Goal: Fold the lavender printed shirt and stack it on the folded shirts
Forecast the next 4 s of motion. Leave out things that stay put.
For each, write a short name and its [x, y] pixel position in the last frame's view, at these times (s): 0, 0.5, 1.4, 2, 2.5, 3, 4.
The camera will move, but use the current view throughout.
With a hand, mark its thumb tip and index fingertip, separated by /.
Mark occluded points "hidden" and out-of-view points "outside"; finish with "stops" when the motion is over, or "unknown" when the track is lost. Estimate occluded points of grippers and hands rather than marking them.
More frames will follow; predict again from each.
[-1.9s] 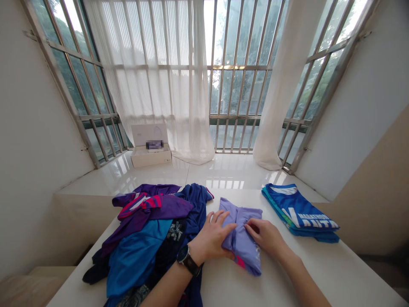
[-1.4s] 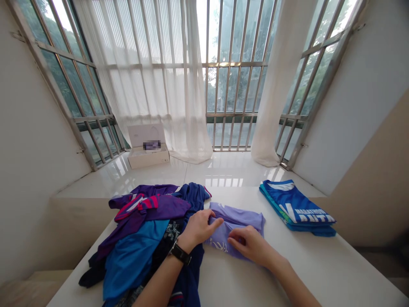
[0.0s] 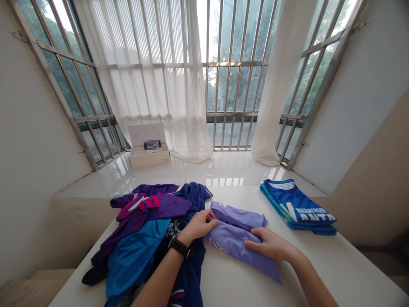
lavender printed shirt: [239, 235] [238, 235] [237, 234] [235, 233] [236, 234] [234, 231] [247, 261]
left hand: [218, 222]/[215, 222] [216, 221]/[214, 221] [211, 222]/[218, 204] [213, 220]/[216, 213] [221, 218]/[218, 214] [231, 235]/[228, 215] [252, 278]/[246, 244]
right hand: [244, 241]/[253, 246] [249, 239]/[256, 239] [246, 227]/[242, 223] [247, 227]/[242, 229] [247, 232]/[244, 234] [231, 228]/[232, 212] [248, 261]/[252, 237]

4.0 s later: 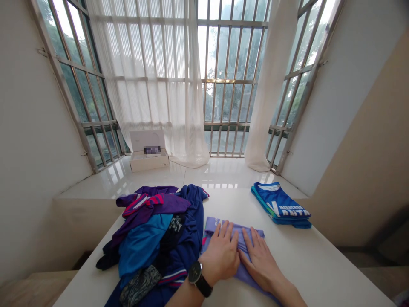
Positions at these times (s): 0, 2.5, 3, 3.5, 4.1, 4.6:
lavender printed shirt: [238, 247] [266, 171] [282, 199] stops
dark purple shirt with pink patterned sleeve: [151, 207] [151, 207] [151, 207] [151, 207] [161, 200] [209, 217]
left hand: [241, 258]/[237, 233] [216, 250]/[222, 248] [219, 249]/[225, 249] [225, 281]/[229, 266] [156, 184]/[156, 187] [266, 272]/[268, 277]
right hand: [239, 249]/[243, 230] [284, 170]/[279, 168] [293, 210]/[294, 208] [272, 214]/[272, 219] [224, 202]/[223, 205] [225, 208]/[221, 209]

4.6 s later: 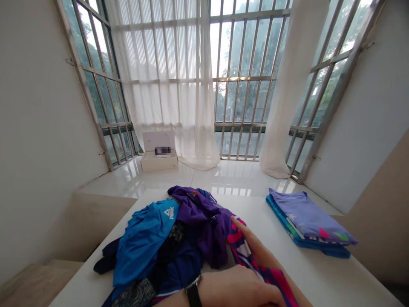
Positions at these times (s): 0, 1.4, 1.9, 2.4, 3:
dark purple shirt with pink patterned sleeve: [214, 229] [228, 225] [244, 229] [230, 234] [229, 235]
left hand: outside [222, 232]/[219, 217] [221, 235]/[219, 238] [205, 205]/[211, 213] [220, 232]/[219, 206]

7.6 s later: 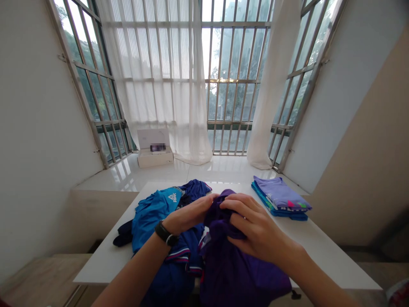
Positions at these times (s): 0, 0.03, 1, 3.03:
dark purple shirt with pink patterned sleeve: [236, 260] [237, 259] [258, 244] [222, 239]
left hand: [218, 205]/[226, 203] [217, 214]/[226, 206] unknown
right hand: [229, 229]/[229, 229] [233, 229]/[232, 230] [271, 184]/[265, 187] [304, 209]/[308, 209]

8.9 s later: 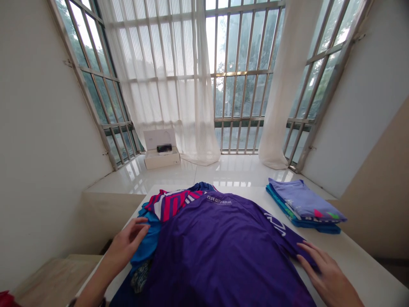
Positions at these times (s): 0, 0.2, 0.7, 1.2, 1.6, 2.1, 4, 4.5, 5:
dark purple shirt with pink patterned sleeve: [220, 252] [221, 249] [225, 250] [224, 250] [225, 250] [228, 246] [229, 239] [230, 248] [229, 246]
left hand: [152, 229]/[147, 222] [164, 208]/[161, 199] [152, 197]/[152, 187] [138, 224]/[134, 210] [201, 214]/[203, 206] [212, 210]/[205, 203] [244, 213]/[239, 201] [242, 201]/[241, 197] [251, 226]/[257, 216]
right hand: [299, 259]/[296, 248] [287, 260]/[287, 244] [291, 256]/[291, 242] [302, 256]/[298, 247] [257, 225]/[257, 219] [253, 228]/[255, 215] unknown

